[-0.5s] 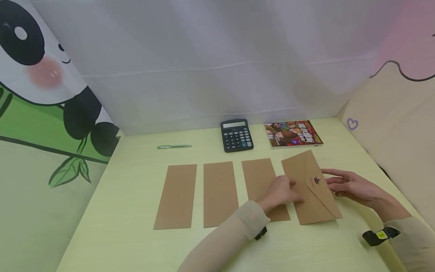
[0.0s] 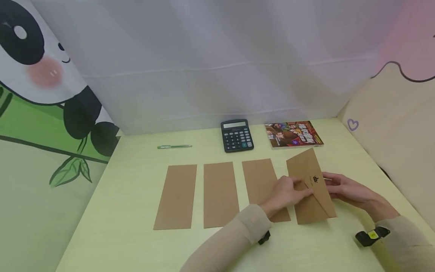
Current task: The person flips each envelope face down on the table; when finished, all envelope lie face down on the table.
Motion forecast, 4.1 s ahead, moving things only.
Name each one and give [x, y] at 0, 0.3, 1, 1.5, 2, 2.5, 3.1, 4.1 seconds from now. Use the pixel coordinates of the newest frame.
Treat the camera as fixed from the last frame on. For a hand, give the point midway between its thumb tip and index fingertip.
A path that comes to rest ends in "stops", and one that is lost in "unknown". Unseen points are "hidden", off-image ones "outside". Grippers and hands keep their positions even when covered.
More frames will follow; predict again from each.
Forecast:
left hand: [300, 184] [302, 179] [302, 177] [293, 175] [289, 186] [286, 195] [287, 194] [287, 190]

